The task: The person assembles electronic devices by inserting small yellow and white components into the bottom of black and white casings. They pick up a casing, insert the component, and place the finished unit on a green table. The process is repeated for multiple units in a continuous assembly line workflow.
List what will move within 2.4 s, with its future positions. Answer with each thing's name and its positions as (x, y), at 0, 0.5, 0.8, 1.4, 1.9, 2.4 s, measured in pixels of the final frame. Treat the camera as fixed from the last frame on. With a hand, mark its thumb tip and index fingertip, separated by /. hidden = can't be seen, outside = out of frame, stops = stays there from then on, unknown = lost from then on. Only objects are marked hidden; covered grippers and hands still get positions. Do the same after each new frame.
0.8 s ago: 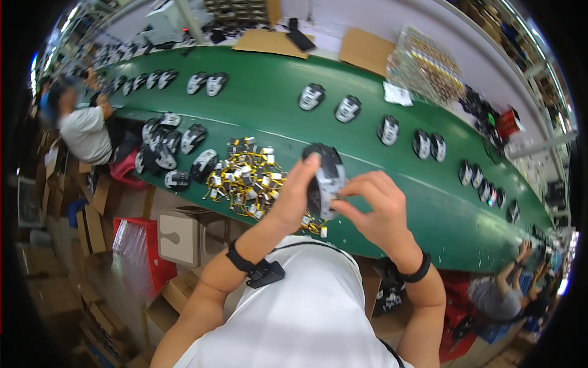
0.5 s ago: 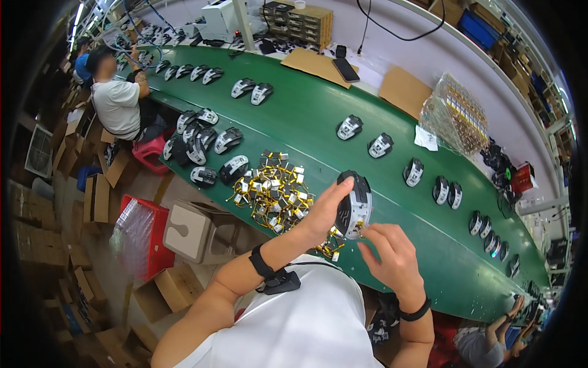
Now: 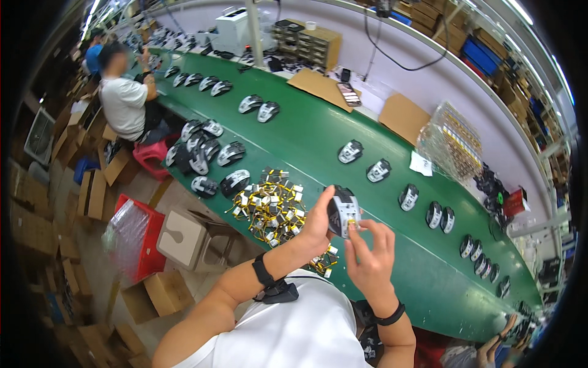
black and white mouse casing: (344, 212) (347, 210) (351, 211) (404, 211) (459, 234) (458, 232)
left hand: (326, 187)/(349, 197) (331, 188)/(352, 200) (333, 187)/(354, 200) (364, 210)/(363, 204) (341, 205)/(339, 197) (373, 169)/(361, 151)
right hand: (350, 242)/(353, 228) (346, 252)/(348, 241) (348, 252)/(350, 238) (396, 220)/(411, 214) (448, 218)/(458, 218) (429, 210)/(441, 213)

